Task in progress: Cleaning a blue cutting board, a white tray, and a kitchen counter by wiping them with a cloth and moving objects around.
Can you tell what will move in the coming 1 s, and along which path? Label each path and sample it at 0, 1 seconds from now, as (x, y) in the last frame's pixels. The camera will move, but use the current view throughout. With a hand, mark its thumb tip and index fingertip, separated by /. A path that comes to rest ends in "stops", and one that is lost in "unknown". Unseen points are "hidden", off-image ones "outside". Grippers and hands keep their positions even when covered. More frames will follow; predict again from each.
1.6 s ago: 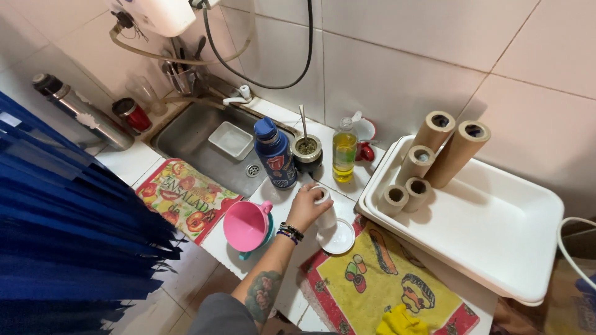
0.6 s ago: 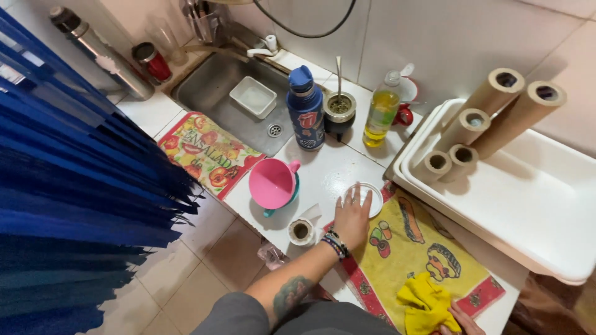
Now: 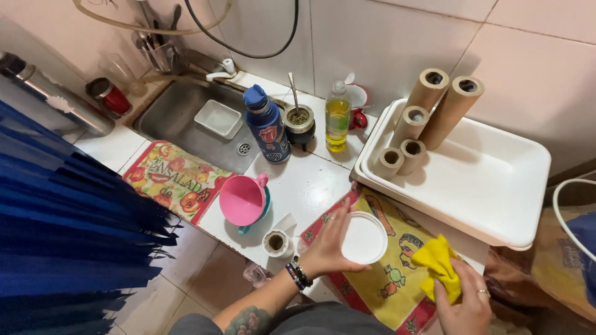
round white lid: (362, 238) (385, 252)
yellow cleaning cloth: (439, 265) (419, 261)
left hand: (368, 270)/(348, 200) (384, 286)/(398, 221)
right hand: (440, 284)/(452, 261) (442, 282)/(433, 254)

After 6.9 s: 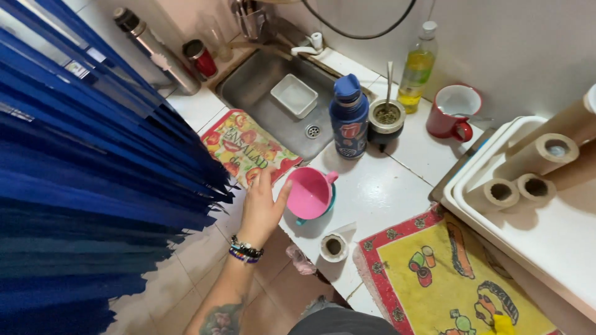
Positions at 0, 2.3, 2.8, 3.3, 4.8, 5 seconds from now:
roll of clear plastic bags: (333, 247) (333, 247) (333, 247) (323, 253) (221, 299) (231, 293)
yellow cleaning cloth: hidden hidden hidden (425, 298) (359, 180) (251, 220)
left hand: (290, 182)/(276, 168) (485, 316)/(469, 313) (337, 272)/(317, 232) (333, 267)/(323, 236) (227, 300)/(210, 285) (238, 297)/(222, 276)

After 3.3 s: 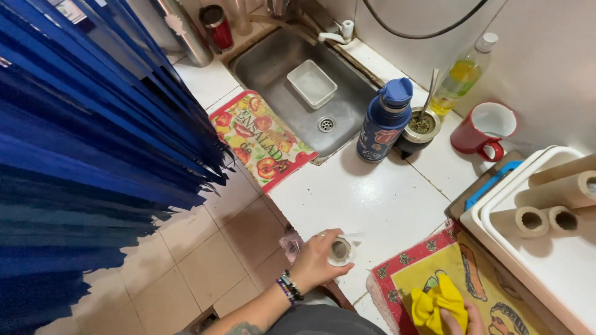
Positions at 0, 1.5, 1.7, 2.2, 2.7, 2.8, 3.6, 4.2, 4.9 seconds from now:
roll of clear plastic bags: (340, 251) (225, 286) (237, 280) (239, 275) (247, 276) (241, 280) (239, 281) (247, 308) (241, 333)
yellow cleaning cloth: (438, 305) (377, 179) (261, 207) (449, 174) (317, 207) (382, 177) (345, 221) (360, 315) (376, 289)
left hand: (352, 267)/(343, 235) (233, 287)/(215, 270) (246, 285)/(229, 263) (243, 281)/(234, 259) (255, 280)/(242, 261) (249, 286)/(237, 264) (245, 286)/(233, 265) (253, 315)/(239, 290) outside/(231, 314)
right hand: (442, 309)/(451, 297) (370, 191)/(376, 179) (267, 227)/(255, 210) (442, 183)/(453, 172) (322, 216)/(316, 199) (381, 186)/(380, 170) (347, 235)/(344, 215) (363, 318)/(363, 299) (383, 285)/(385, 271)

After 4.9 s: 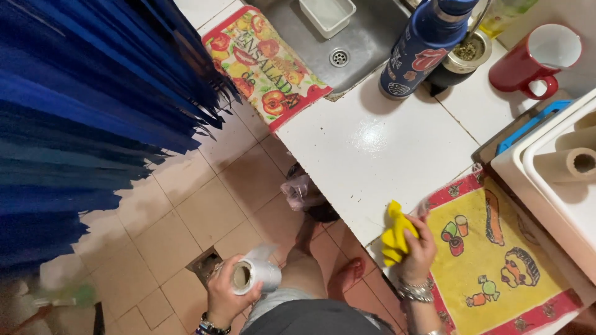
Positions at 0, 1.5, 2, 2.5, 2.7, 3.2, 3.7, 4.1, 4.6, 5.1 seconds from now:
roll of clear plastic bags: (254, 275) (273, 286) (268, 287) (262, 291) (264, 289) (268, 283) (270, 282) (266, 285) (265, 281) (255, 283)
yellow cleaning cloth: (397, 234) (393, 212) (381, 230) (414, 205) (428, 198) (376, 215) (360, 219) (372, 236) (354, 217) (325, 174)
left hand: (261, 282)/(243, 258) (280, 293)/(261, 268) (276, 293)/(256, 269) (270, 295)/(250, 273) (271, 294)/(251, 272) (277, 288)/(258, 266) (280, 287)/(260, 266) (275, 290)/(256, 269) (274, 285)/(254, 265) (264, 288)/(245, 268)
right hand: (405, 231)/(407, 217) (394, 234)/(385, 214) (382, 246)/(367, 229) (414, 225)/(400, 204) (423, 211)/(422, 197) (378, 238)/(360, 212) (384, 248)/(350, 219) (384, 258)/(361, 234) (377, 245)/(342, 215) (331, 195)/(307, 170)

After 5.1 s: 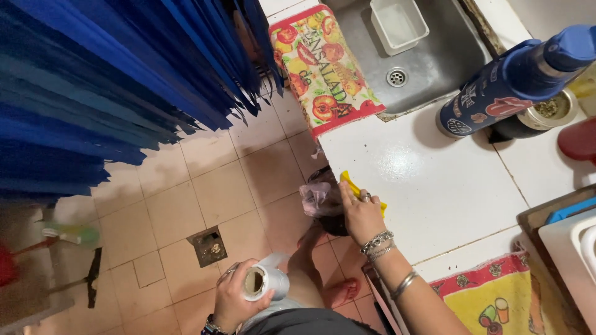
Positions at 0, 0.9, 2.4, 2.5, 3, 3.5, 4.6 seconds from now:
roll of clear plastic bags: (264, 282) (279, 275) (263, 252) (265, 245) (300, 194) (318, 72) (310, 51)
yellow cleaning cloth: (359, 192) (464, 185) (387, 136) (371, 136) (436, 193) (457, 209) (456, 228)
yellow towel with red border: (489, 302) (489, 302) (489, 302) (489, 302) (489, 302) (489, 302) outside
left hand: (272, 289)/(258, 264) (291, 284)/(277, 255) (256, 233)/(254, 226) (258, 241)/(262, 232) (322, 204)/(310, 171) (342, 78)/(332, 45) (429, 207)/(435, 201)
right hand: (358, 214)/(341, 183) (451, 200)/(469, 176) (384, 156)/(380, 127) (383, 157)/(366, 135) (436, 218)/(439, 188) (440, 222)/(457, 205) outside

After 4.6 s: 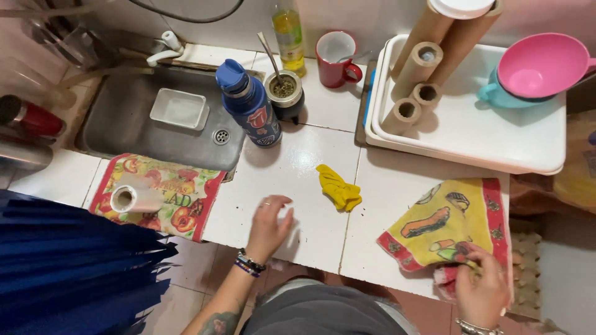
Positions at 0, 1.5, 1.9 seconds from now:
yellow cleaning cloth: (338, 189) (338, 189) (321, 182)
yellow towel with red border: (447, 228) (177, 213) (180, 200)
left hand: (292, 211)/(291, 203) (166, 229)/(139, 205) (222, 216)/(220, 223)

